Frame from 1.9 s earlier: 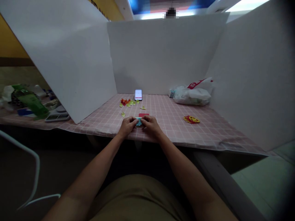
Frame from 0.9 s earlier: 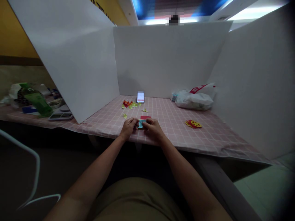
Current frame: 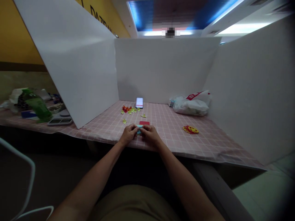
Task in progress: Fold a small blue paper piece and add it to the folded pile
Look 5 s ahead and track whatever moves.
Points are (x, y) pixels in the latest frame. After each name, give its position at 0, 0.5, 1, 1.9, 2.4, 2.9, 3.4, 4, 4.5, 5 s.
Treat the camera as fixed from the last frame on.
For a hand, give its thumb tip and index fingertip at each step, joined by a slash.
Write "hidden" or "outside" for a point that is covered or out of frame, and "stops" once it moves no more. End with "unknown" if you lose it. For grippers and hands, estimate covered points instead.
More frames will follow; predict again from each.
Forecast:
left hand: (140, 128)/(138, 131) (142, 128)/(142, 127) (139, 127)/(140, 128) (141, 130)/(140, 131) (140, 130)/(138, 128) stops
right hand: (139, 129)/(141, 132) (143, 126)/(143, 129) (140, 129)/(137, 129) (142, 128)/(144, 129) (142, 130)/(143, 128) (143, 131)/(143, 129) (143, 131)/(143, 130) (141, 129)/(142, 130) (141, 128)/(142, 129) (143, 125)/(143, 129)

